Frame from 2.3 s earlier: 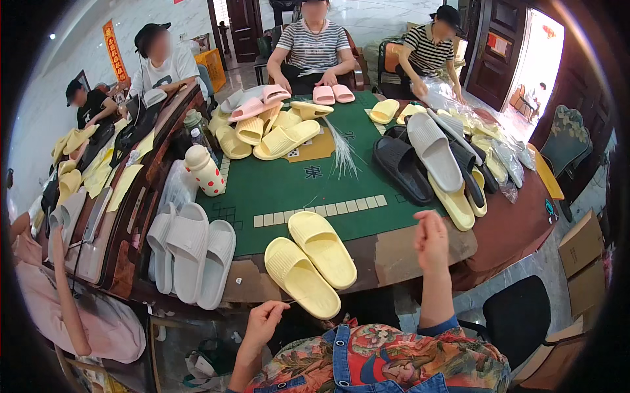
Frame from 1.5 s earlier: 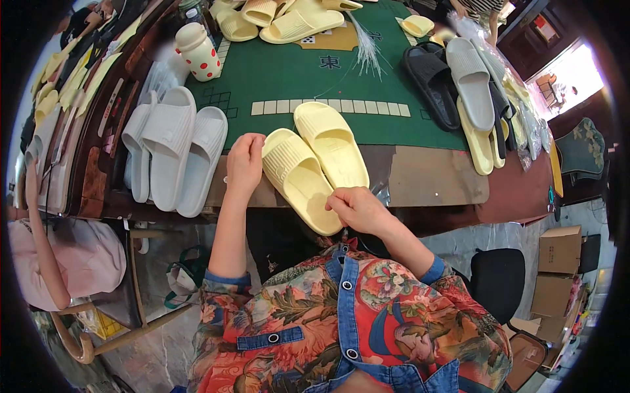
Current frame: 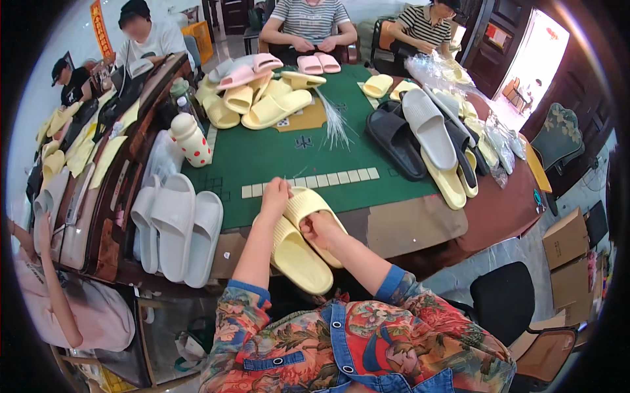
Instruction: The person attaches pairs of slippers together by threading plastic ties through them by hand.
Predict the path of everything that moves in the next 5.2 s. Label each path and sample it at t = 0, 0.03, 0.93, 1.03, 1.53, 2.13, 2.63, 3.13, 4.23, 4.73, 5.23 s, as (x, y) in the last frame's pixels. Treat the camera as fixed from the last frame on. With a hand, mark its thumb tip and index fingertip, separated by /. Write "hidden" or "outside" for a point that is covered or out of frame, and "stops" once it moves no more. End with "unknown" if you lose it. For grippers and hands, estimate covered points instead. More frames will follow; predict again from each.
thin clear plastic tie: (289, 183) (290, 184) (297, 189) (297, 189) (296, 193) (276, 205) (284, 198) (290, 201) (288, 204) (287, 203) (317, 185)
left hand: (285, 181)/(288, 188) (285, 183)/(289, 189) (296, 190)/(300, 195) (293, 190)/(297, 195) (291, 193)/(291, 194) (268, 206)/(275, 203) (273, 201)/(279, 200) (283, 205)/(284, 205) (286, 207)/(287, 209) (284, 206)/(286, 207) (305, 215)/(302, 202)
right hand: (306, 214)/(302, 217) (304, 213)/(301, 215) (307, 213)/(303, 210) (305, 212)/(302, 210) (321, 223)/(318, 220) (289, 208)/(283, 201) (293, 194)/(292, 195) (295, 198)/(294, 198) (292, 200)/(293, 201) (290, 199)/(293, 200) (325, 178)/(324, 181)

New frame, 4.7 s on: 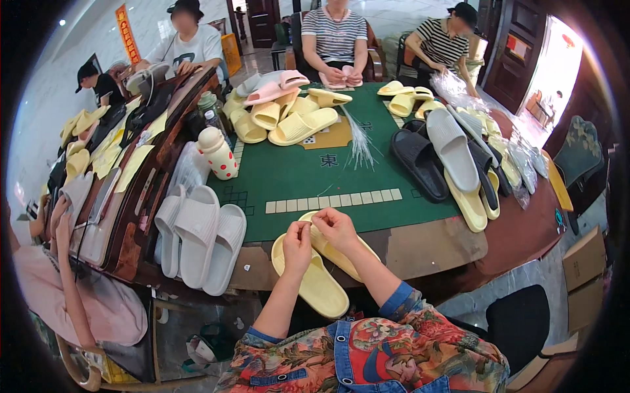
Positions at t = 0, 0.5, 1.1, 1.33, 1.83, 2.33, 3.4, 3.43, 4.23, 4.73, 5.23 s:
yellow slipper: (314, 280) (315, 280) (314, 279) (320, 277) (306, 270) (305, 263) (154, 218) (159, 219) (163, 211) (169, 204) (169, 204)
yellow slipper: (340, 248) (338, 246) (346, 246) (348, 245) (348, 245) (344, 243) (186, 202) (194, 208) (193, 220) stops
thin clear plastic tie: (311, 222) (341, 206) hidden hidden hidden hidden hidden hidden hidden hidden hidden
left hand: (308, 225)/(309, 226) (328, 235)/(325, 222) (327, 234)/(326, 223) (338, 243)/(336, 233) (325, 280)/(303, 259) (333, 258)/(310, 244) (170, 197)/(162, 190) (174, 199)/(165, 191) (177, 211)/(166, 203) (229, 247)/(224, 236) (317, 279)/(316, 276)
right hand: (314, 219)/(316, 220) (349, 199)/(348, 202) (528, 256)/(513, 259) (529, 372)/(525, 368) (537, 351)/(527, 367) (411, 210)/(407, 221) (391, 235)/(388, 240) (392, 235)/(388, 240) (389, 240)/(385, 244) (429, 212)/(426, 214) (483, 130)/(488, 134)

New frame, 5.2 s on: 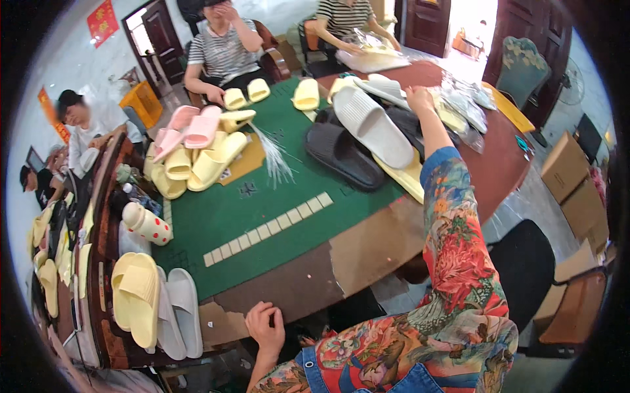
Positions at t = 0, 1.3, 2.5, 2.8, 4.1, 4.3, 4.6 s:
light gray slipper: (372, 126) (356, 132) (267, 293) (264, 297) (257, 300) stops
light gray slipper: (386, 92) (380, 123) (290, 257) (287, 263) stops
thin clear plastic tie: hidden hidden hidden hidden (283, 330) (286, 319) (273, 303)
left hand: (276, 313)/(274, 311) (283, 311)/(278, 307) (230, 283)/(218, 275) (236, 296)/(224, 286) (273, 329)/(269, 328) (279, 319)/(274, 318) (239, 297)/(240, 296)
right hand: (401, 89)/(409, 91) (369, 135)/(374, 122) (266, 268)/(273, 264) (286, 272)/(289, 271) (320, 266)/(315, 263) (296, 316)/(295, 318) (308, 312)/(314, 313)

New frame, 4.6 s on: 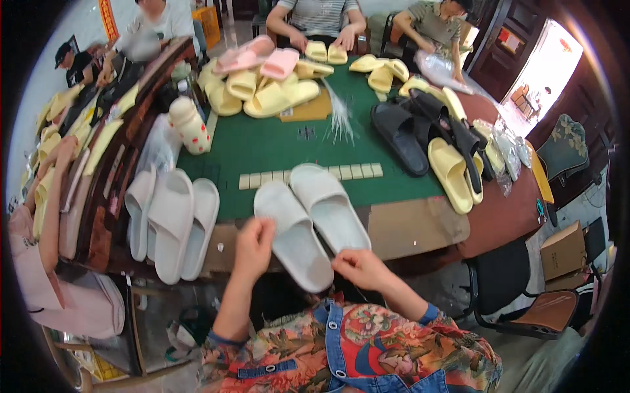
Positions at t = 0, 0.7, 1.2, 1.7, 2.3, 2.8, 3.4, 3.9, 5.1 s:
light gray slipper: (292, 234) (291, 236) (289, 235) (302, 248) stops
thin clear plastic tie: (303, 244) (276, 199) (281, 195) (281, 170) (310, 169) (308, 168) (293, 184) (287, 178) (297, 183)
left hand: (271, 227)/(271, 226) (267, 191)/(264, 197) (277, 190)/(269, 194) (276, 152)/(277, 156) (308, 167)/(307, 172) (305, 167)/(305, 170) (282, 176)/(286, 179) (283, 180)/(287, 183) (292, 186)/(292, 189)
right hand: (335, 264)/(337, 268) (296, 228)/(302, 229) (289, 229)/(296, 230) (341, 207)/(329, 210) (315, 196)/(314, 191) (314, 192)/(315, 186) (323, 204)/(318, 197) (296, 188)/(293, 176) (302, 181)/(302, 184)

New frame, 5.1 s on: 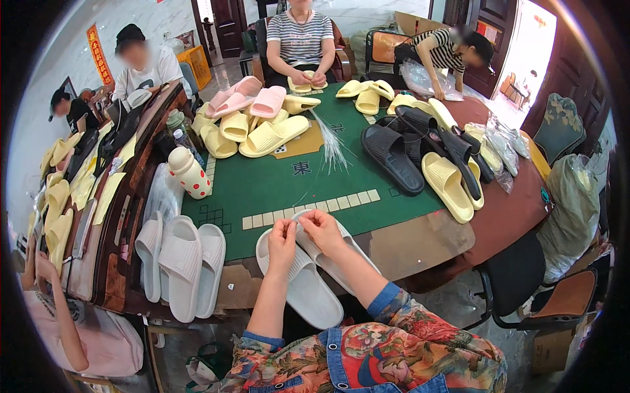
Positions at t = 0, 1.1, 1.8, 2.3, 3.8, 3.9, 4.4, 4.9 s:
thin clear plastic tie: (297, 220) (296, 222) (296, 221) (294, 222) (305, 210) (313, 216) (327, 219) hidden
left hand: (293, 223)/(293, 225) (294, 224)/(295, 225) (293, 223)/(294, 226) (293, 224)/(294, 224) (320, 235)/(303, 214) (324, 240)/(309, 218) (334, 253)/(320, 222) (328, 253)/(318, 226)
right hand: (302, 218)/(302, 220) (300, 222)/(299, 219) (300, 221)/(300, 220) (298, 222)/(298, 220) (312, 210)/(310, 210) (316, 208)/(316, 208) (334, 203)/(334, 203) (498, 201)/(494, 202)

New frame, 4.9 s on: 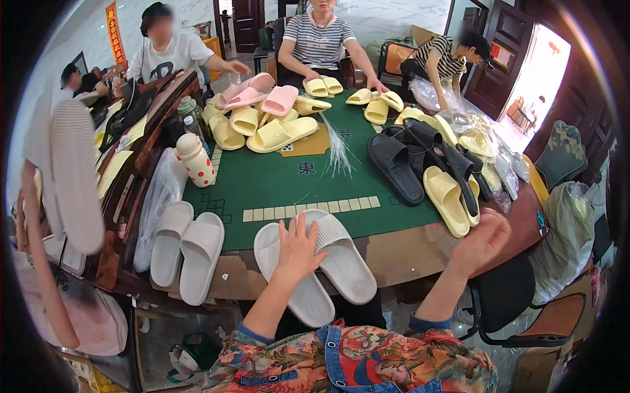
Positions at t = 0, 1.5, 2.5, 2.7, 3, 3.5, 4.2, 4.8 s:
light gray slipper: (295, 277) (253, 232) (148, 232) stops
light gray slipper: (340, 254) (297, 251) (171, 237) (180, 237) stops
black slipper: (396, 169) (396, 169) (396, 169) (396, 169) (396, 169) (396, 169) (392, 169) (324, 216)
black slipper: (415, 153) (415, 153) (415, 153) (415, 153) (415, 153) (415, 153) (414, 140) (346, 185)
left hand: (326, 252)/(319, 225) (274, 239)/(266, 233) (157, 236)/(143, 231) (163, 242)/(145, 234) (277, 277)/(272, 263) (285, 271)/(282, 263) (285, 271)/(282, 268) (287, 273)/(269, 255)
right hand: (495, 216)/(491, 217) (353, 251)/(349, 251) (337, 256)/(336, 258) (345, 256)/(343, 258) (395, 240)/(395, 234) (433, 177)/(427, 172) (405, 160)/(412, 150) (329, 193)/(336, 187)

